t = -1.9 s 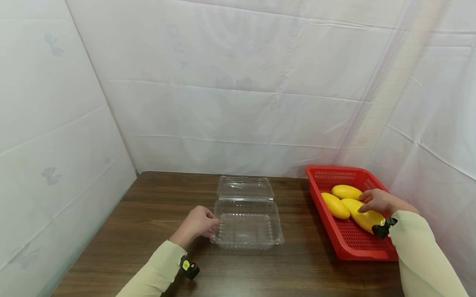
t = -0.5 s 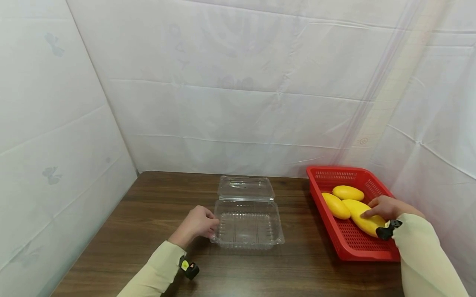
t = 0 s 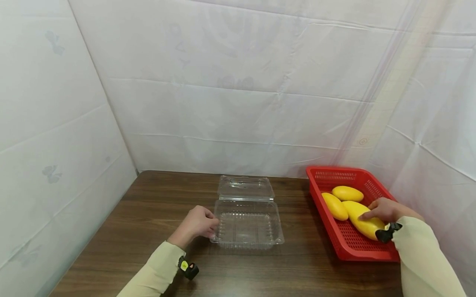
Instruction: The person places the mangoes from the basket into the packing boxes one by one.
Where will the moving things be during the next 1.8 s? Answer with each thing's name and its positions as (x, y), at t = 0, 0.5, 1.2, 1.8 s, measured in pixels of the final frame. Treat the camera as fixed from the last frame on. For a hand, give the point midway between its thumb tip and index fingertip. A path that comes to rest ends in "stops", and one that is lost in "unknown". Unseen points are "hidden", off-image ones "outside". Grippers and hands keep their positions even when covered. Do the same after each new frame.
large yellow mango: (364, 219) (365, 219) (367, 213) (366, 206)
right hand: (358, 219) (359, 219) (364, 210) (361, 203)

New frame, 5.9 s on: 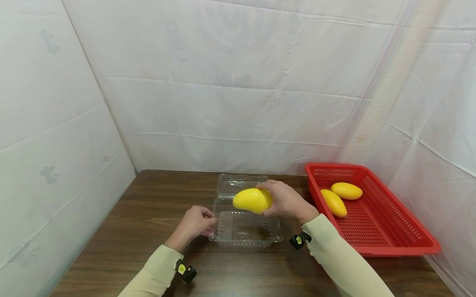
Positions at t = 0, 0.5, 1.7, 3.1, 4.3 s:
large yellow mango: (256, 200) (249, 201) (243, 206) (242, 210) (242, 210)
right hand: (253, 201) (245, 201) (237, 206) (235, 210) (244, 203)

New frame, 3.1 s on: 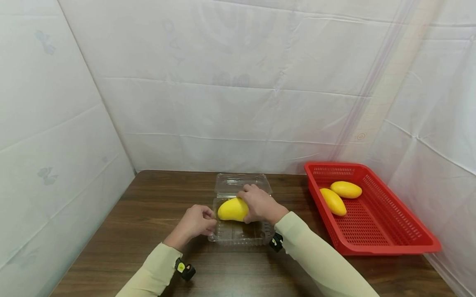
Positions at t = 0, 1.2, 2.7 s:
right hand: (234, 210) (243, 203) (291, 187)

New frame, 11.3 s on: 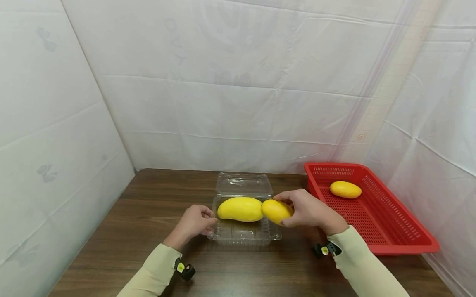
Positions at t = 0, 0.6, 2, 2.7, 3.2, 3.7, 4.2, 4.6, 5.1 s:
small yellow mango: (279, 212) (263, 215) (240, 222) (235, 225) (233, 226) (232, 227) stops
right hand: (270, 213) (255, 215) (232, 223) (227, 226) (226, 227) (224, 228) (224, 231) stops

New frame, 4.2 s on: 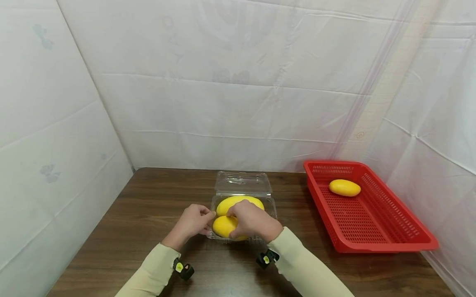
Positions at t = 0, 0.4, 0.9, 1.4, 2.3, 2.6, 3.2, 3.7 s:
right hand: (223, 230) (222, 231) (223, 231) (225, 230) (232, 224) (240, 216) (258, 200) (276, 184)

